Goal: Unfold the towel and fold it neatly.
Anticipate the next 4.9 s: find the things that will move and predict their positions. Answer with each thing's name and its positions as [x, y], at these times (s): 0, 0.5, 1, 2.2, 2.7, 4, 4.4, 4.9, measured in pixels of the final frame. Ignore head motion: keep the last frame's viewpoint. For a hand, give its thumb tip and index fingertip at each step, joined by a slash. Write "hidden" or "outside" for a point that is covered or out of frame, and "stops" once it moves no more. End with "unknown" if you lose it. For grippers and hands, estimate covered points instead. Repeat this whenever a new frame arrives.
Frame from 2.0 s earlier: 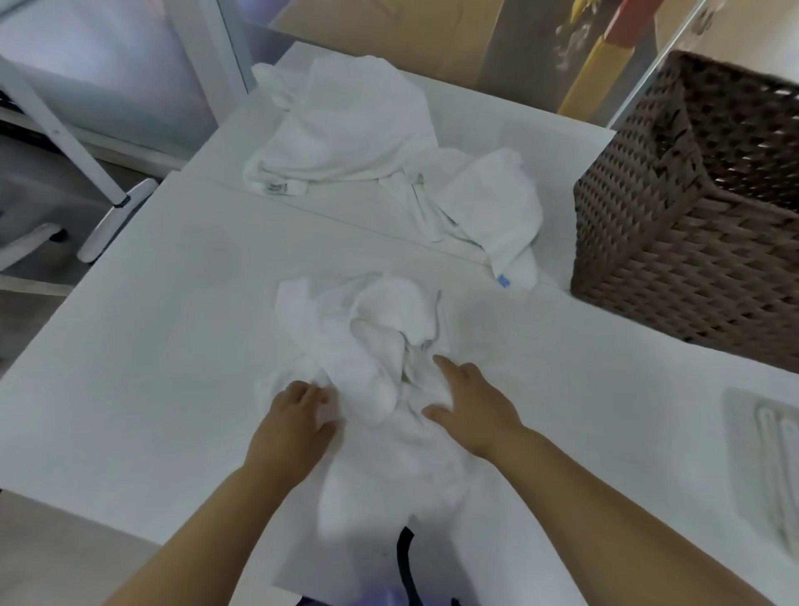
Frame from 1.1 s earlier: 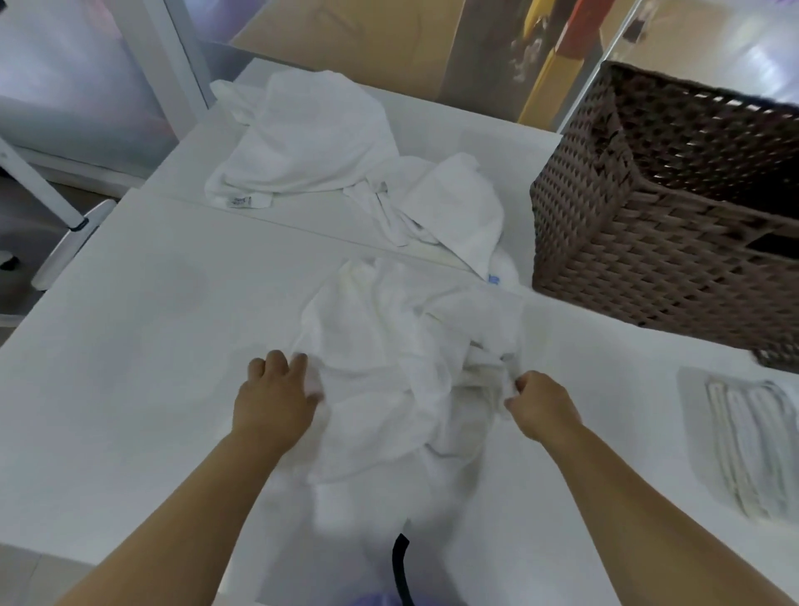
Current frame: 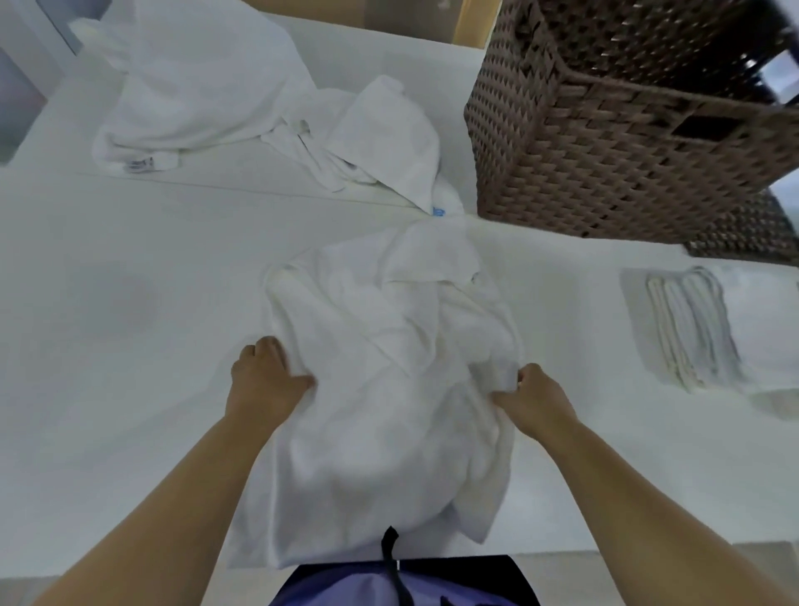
white towel with grey label: [390, 394] [390, 399] [453, 407] [646, 499] outside [452, 391] [436, 353] [439, 332]
left hand: [313, 375]/[279, 358] [275, 322]/[268, 345] [230, 281]/[241, 244] [196, 376]/[132, 317] [222, 579]/[184, 554] [380, 334]/[373, 326] [377, 347]/[366, 295] [391, 374]/[376, 352]
right hand: [487, 389]/[513, 383] [513, 328]/[518, 339] [653, 284]/[638, 252] outside outside [542, 342]/[546, 326] [500, 367]/[519, 315] [505, 377]/[513, 352]

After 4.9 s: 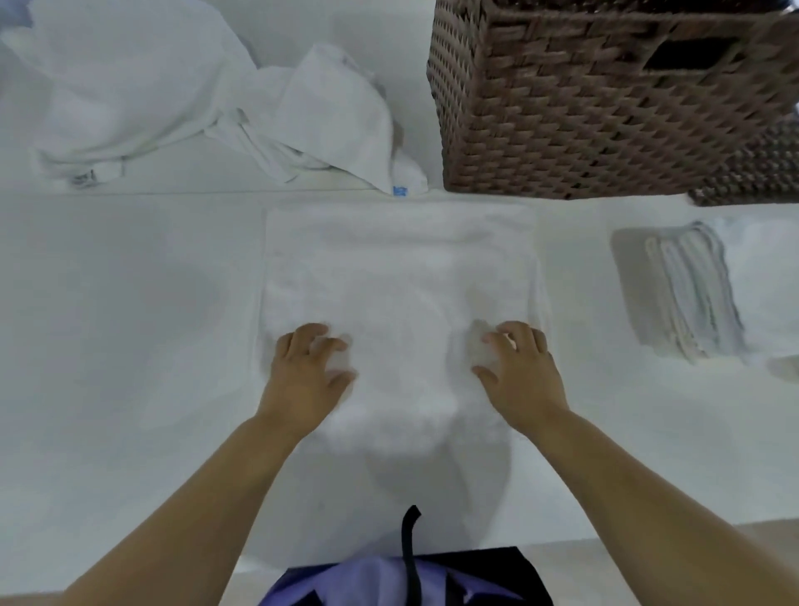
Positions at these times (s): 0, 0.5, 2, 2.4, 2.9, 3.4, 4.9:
white towel with grey label: [402, 325] [407, 317] [423, 326] [423, 328] [419, 324] [414, 314] [606, 603]
left hand: [352, 375]/[338, 352] [351, 421]/[347, 404] [368, 470]/[362, 443] [360, 429]/[348, 436] [340, 453]/[347, 445] [321, 368]/[304, 366] [210, 422]/[182, 431]
right hand: [476, 367]/[486, 339] [462, 411]/[473, 377] [511, 457]/[521, 417] [494, 462]/[523, 425] [521, 406]/[525, 400] [546, 344]/[552, 341] outside

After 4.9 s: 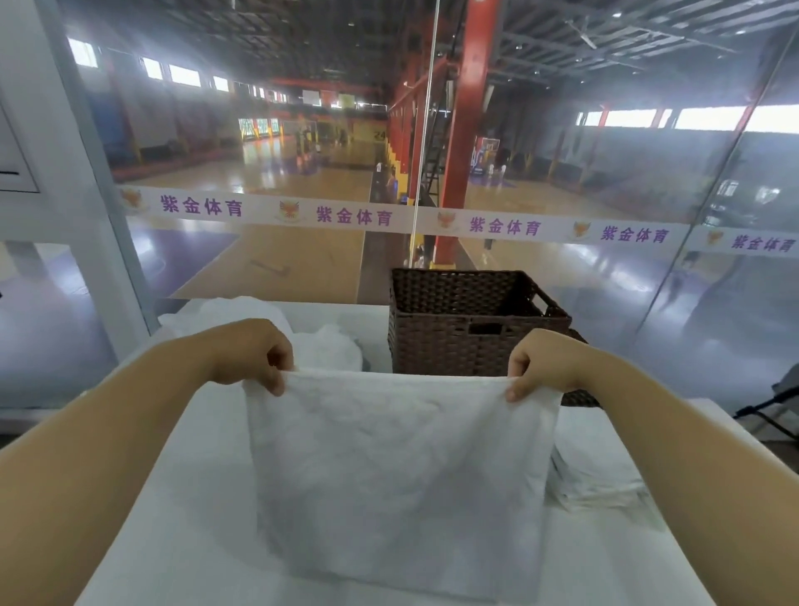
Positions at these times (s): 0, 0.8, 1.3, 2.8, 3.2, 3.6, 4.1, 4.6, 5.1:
white towel with grey label: [402, 475] [381, 439] [372, 571] [362, 540] [368, 534] [371, 504] [377, 514] [376, 483] [391, 441]
left hand: [281, 392]/[281, 382] [262, 446]/[270, 453] [255, 587]/[264, 586] [313, 492]/[311, 475] [330, 495]/[334, 487] [342, 487]/[327, 498] [347, 483]/[338, 491] [353, 451]/[354, 438] [365, 426]/[363, 419]
right hand: [503, 399]/[514, 393] [475, 446]/[481, 448] [477, 563]/[478, 572] [430, 491]/[433, 474] [398, 513]/[405, 476] [399, 475]/[407, 449] [411, 510]/[419, 520] [415, 475]/[427, 455] [424, 440]/[436, 431]

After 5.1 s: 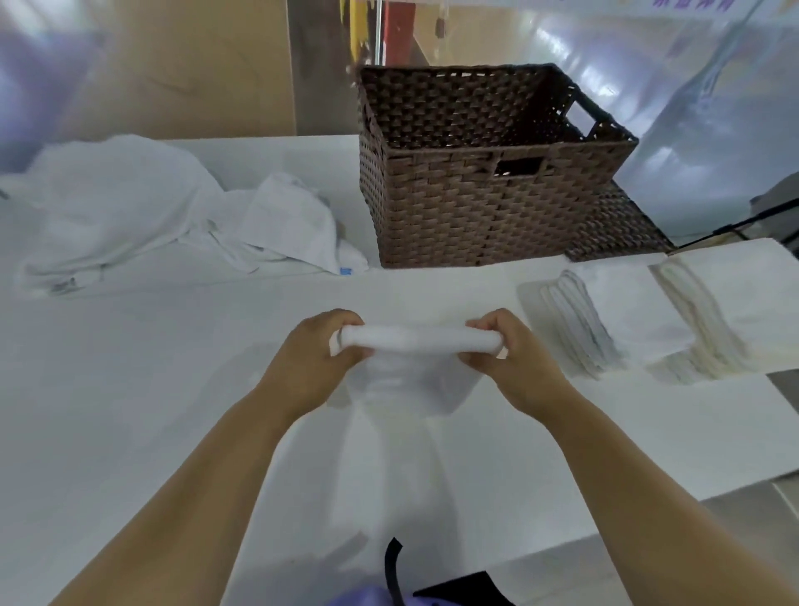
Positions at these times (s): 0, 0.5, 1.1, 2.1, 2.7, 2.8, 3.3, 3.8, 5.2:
white towel with grey label: [415, 362] [419, 429] [420, 427] [422, 437] [419, 440] [418, 441] [417, 439] [423, 448] [631, 312]
left hand: [372, 345]/[367, 334] [378, 369]/[360, 346] [389, 431]/[378, 448] [388, 461]/[377, 478] [404, 465]/[384, 380] [397, 477]/[387, 385] [386, 445]/[364, 400] [398, 456]/[384, 445] [622, 300]/[621, 292]
right hand: [458, 352]/[475, 340] [467, 375]/[492, 345] [462, 442]/[480, 462] [472, 459]/[496, 479] [451, 473]/[452, 377] [455, 485]/[448, 382] [462, 460]/[474, 403] [466, 463]/[484, 449] [683, 291]/[680, 281]

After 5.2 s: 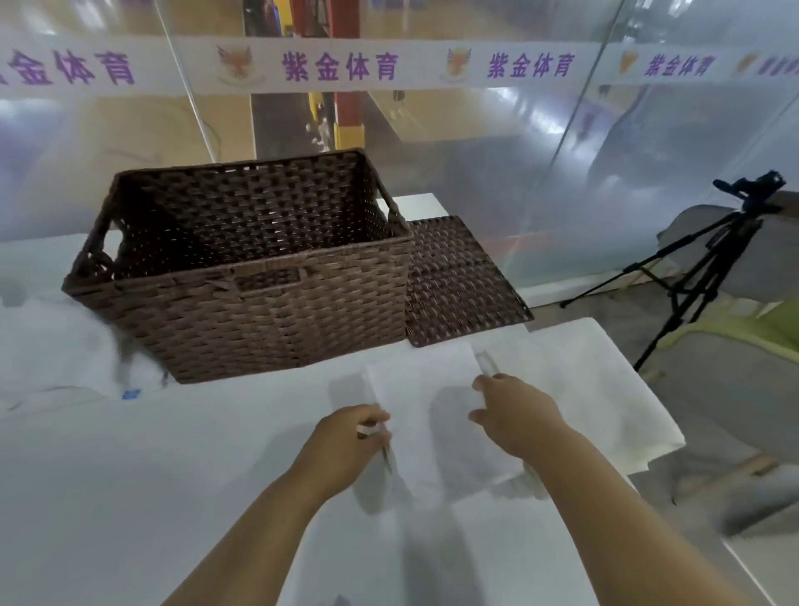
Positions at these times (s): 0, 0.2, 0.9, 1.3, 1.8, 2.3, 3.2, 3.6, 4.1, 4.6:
white towel with blue tag: [75, 350] [75, 350] [75, 350] [75, 350] [56, 385] [43, 430] outside outside outside outside
left hand: [390, 428]/[396, 416] [350, 425]/[351, 418] outside outside outside outside outside outside outside [23, 538]/[13, 519]
right hand: [471, 406]/[477, 387] [434, 386]/[443, 357] [134, 449]/[153, 418] [37, 390]/[64, 357] [66, 365]/[52, 343] [98, 425]/[91, 404] outside outside [214, 529]/[243, 494] [198, 496]/[235, 467]

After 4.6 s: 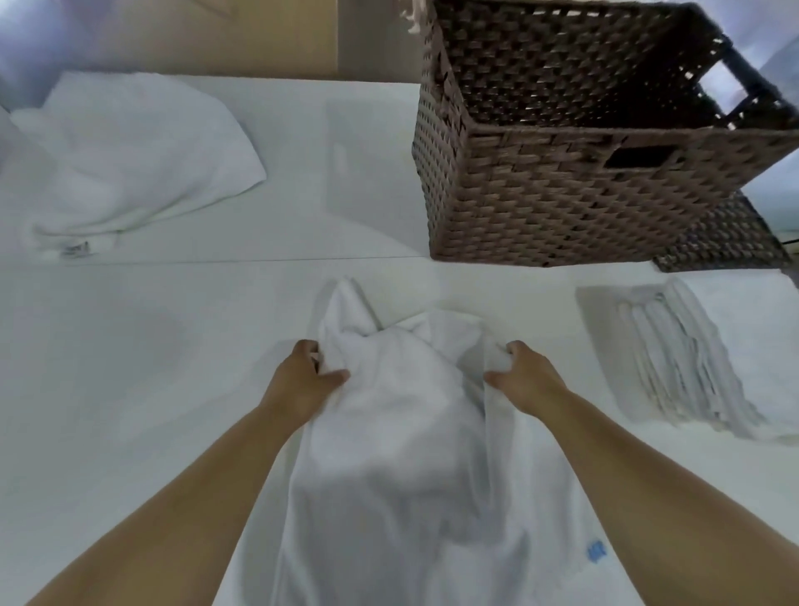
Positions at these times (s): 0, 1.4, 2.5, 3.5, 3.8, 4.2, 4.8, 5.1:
white towel with blue tag: [418, 456] [387, 425] [399, 350] [369, 456] [371, 443] [372, 422] stops
left hand: [349, 369]/[323, 351] [279, 383]/[261, 403] outside outside/[12, 561] [98, 487]/[107, 479] [184, 379]/[172, 362] [285, 400]/[262, 344] [286, 389]/[274, 347]
right hand: [484, 370]/[504, 351] [485, 360]/[507, 383] outside [633, 466]/[646, 462] [553, 412]/[562, 422] [504, 360]/[518, 335] [426, 426]/[450, 350] [425, 414]/[444, 357]

